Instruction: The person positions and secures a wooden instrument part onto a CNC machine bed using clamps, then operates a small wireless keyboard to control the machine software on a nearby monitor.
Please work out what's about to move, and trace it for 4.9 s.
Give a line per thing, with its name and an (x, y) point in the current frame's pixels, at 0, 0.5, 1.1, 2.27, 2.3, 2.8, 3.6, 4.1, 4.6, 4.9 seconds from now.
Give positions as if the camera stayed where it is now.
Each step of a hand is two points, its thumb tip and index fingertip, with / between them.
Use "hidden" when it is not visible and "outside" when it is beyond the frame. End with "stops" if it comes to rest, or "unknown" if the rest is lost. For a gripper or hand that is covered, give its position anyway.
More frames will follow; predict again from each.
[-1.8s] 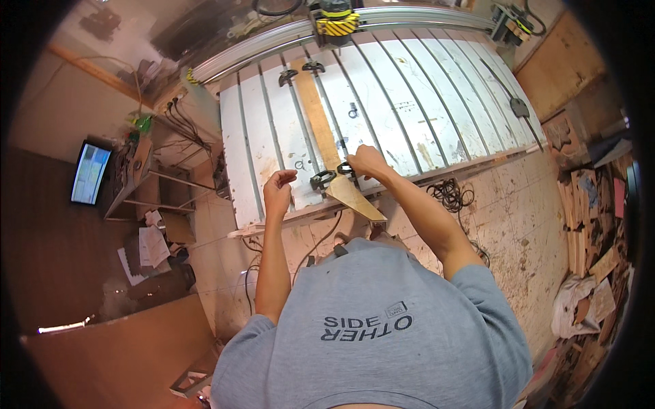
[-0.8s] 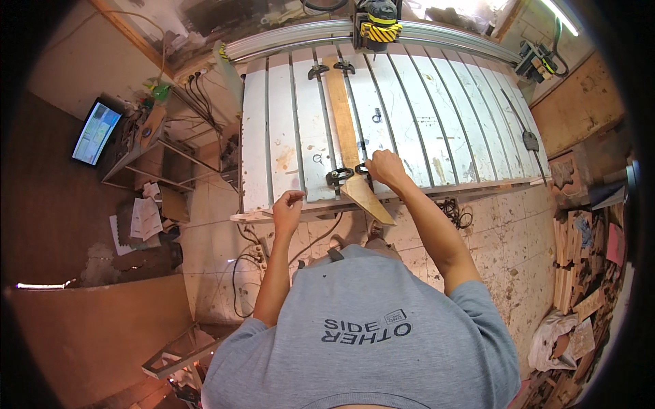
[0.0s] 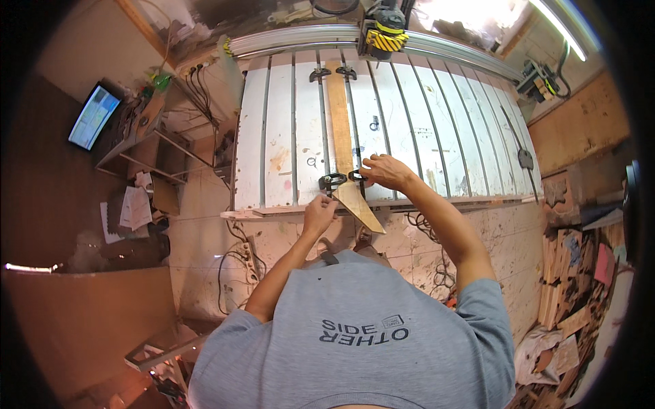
left hand: (337, 203)/(333, 203) (329, 192)/(319, 189) (342, 187)/(337, 168) (350, 186)/(343, 170) (348, 187)/(342, 170) (329, 186)/(330, 175) (330, 181)/(330, 171) stops
right hand: (369, 184)/(365, 171) (367, 184)/(365, 173) (370, 181)/(367, 173) (364, 169)/(373, 178) (365, 169)/(374, 178) (356, 167)/(362, 168) (329, 174)/(327, 170) (331, 177)/(335, 175) (327, 167)/(329, 163) (330, 175)/(331, 173)

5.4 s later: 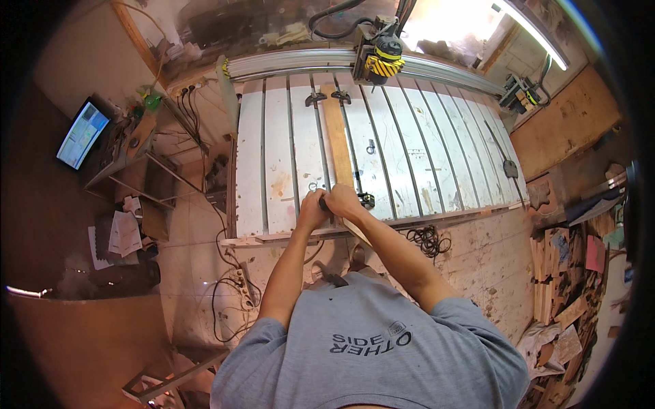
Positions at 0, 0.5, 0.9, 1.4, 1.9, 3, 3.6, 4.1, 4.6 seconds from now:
small black wireless keyboard: (510, 169) (510, 169) (510, 169) (510, 169) (510, 169) (498, 163) (464, 213) (435, 260) (421, 291)
left hand: (333, 207)/(327, 198) (331, 208)/(326, 197) (327, 209)/(323, 196) (290, 223)/(289, 209) (295, 285)/(292, 282) (381, 314)/(370, 315) (439, 214)/(442, 216) (402, 250)/(423, 245) (388, 282)/(411, 271)
right hand: (327, 193)/(333, 199) (328, 203)/(331, 199) (327, 203)/(337, 200) (422, 259)/(419, 263) (459, 220)/(450, 224) (491, 170)/(503, 155) (449, 238)/(455, 195) (448, 245)/(437, 231) (429, 265)/(417, 262)

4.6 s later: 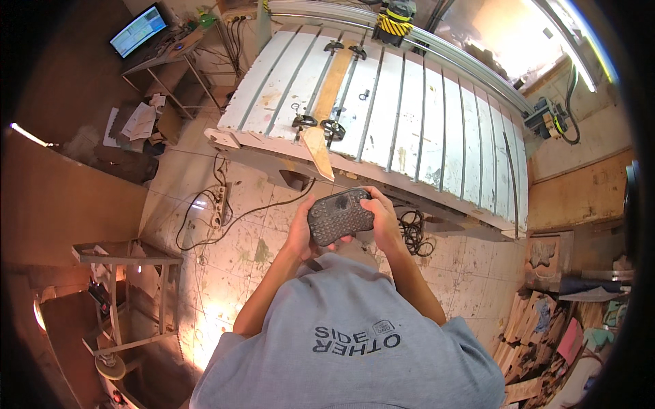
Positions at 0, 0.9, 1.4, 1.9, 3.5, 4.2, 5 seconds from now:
small black wireless keyboard: (341, 216) (371, 202) (357, 201) (307, 202) (101, 170) (100, 99) (112, 62)
toothbrush with white head: hidden hidden hidden hidden hidden (153, 17) (181, 13)
left hand: (311, 192)/(345, 200) (323, 178)/(365, 191) (323, 185)/(360, 191) (277, 208)/(305, 186) (94, 182)/(104, 169) (94, 105)/(107, 96) (106, 71)/(118, 62)
right hand: (365, 199)/(354, 192) (414, 182)/(383, 168) (388, 182)/(368, 189) (369, 126)/(343, 151) (146, 122)/(153, 125) (151, 68)/(158, 71) (193, 20)/(198, 15)

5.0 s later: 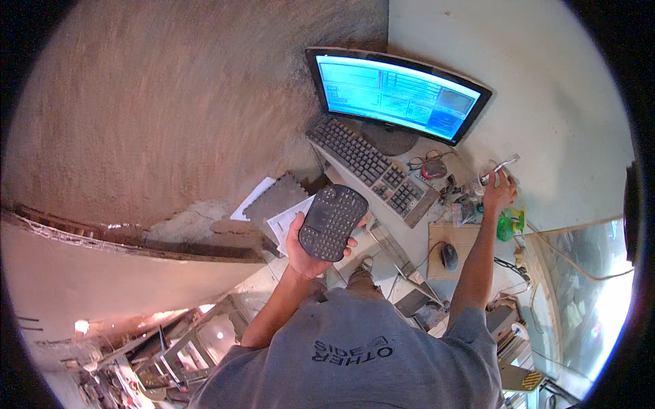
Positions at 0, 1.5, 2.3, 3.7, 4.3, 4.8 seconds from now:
small black wireless keyboard: (333, 222) (318, 248) (316, 234) (292, 200) (284, 199) (290, 198)
toothbrush with white head: (498, 169) (322, 264) (268, 273) (238, 257) (230, 267) (225, 271)
left hand: (299, 211)/(341, 200) (301, 218)/(339, 233) (293, 208)/(331, 217) (262, 188)/(303, 181) (254, 185)/(291, 173) (259, 185)/(297, 174)
right hand: (489, 173)/(499, 170) (385, 267)/(392, 255) (337, 280)/(340, 263) (315, 263)/(313, 244) (304, 269)/(307, 250) (303, 272)/(304, 254)

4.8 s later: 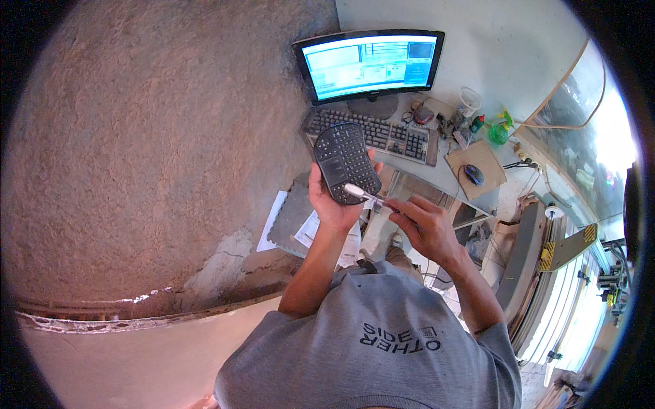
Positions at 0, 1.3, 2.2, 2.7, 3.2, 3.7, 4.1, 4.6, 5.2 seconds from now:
small black wireless keyboard: (346, 164) (369, 192) (368, 187) (371, 192) (365, 182) (354, 172) (347, 167) (334, 163) (348, 166)
toothbrush with white head: (377, 201) (439, 142) (444, 165) (406, 165) (411, 170) (398, 191) (372, 201) (385, 204) (453, 172)
left hand: (311, 164)/(342, 140) (336, 167)/(380, 164) (335, 166)/(377, 163) (340, 170)/(380, 165) (332, 161)/(372, 154) (321, 158)/(360, 146) (312, 162)/(345, 143) (299, 165)/(325, 141) (319, 162)/(344, 143)
right hand: (393, 222)/(386, 205) (450, 169)/(448, 154) (451, 182)/(451, 165) (422, 182)/(421, 166) (423, 191)/(420, 174) (413, 214)/(409, 199) (391, 221)/(389, 207) (397, 223)/(396, 208) (453, 189)/(455, 178)

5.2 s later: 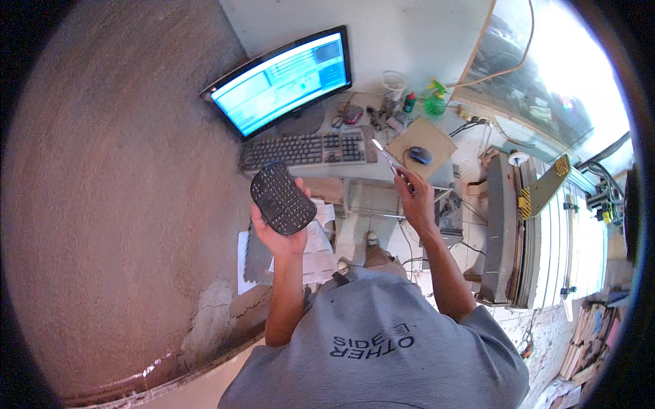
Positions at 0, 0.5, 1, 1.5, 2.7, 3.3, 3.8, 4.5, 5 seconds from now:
small black wireless keyboard: (283, 198) (330, 184) (378, 183) (424, 274) (426, 357) (497, 337) (520, 355) (513, 371) (534, 373)
toothbrush with white head: (393, 165) (389, 141) (380, 147) (380, 147) (380, 147) (380, 147) hidden hidden hidden
left hand: (253, 204)/(272, 177) (293, 176)/(332, 164) (336, 149)/(390, 164) (430, 226)/(441, 274) (377, 227)/(370, 241) (442, 286)/(437, 292) (523, 339)/(518, 340) (511, 368)/(512, 363) (529, 366)/(531, 364)
right hand: (398, 182)/(398, 170) (394, 163)/(392, 147) (406, 158)/(400, 148) (442, 269)/(442, 262) (444, 363)/(440, 360) (510, 332)/(507, 328) (530, 349)/(529, 345) (523, 362)/(521, 358) (545, 375)/(544, 361)

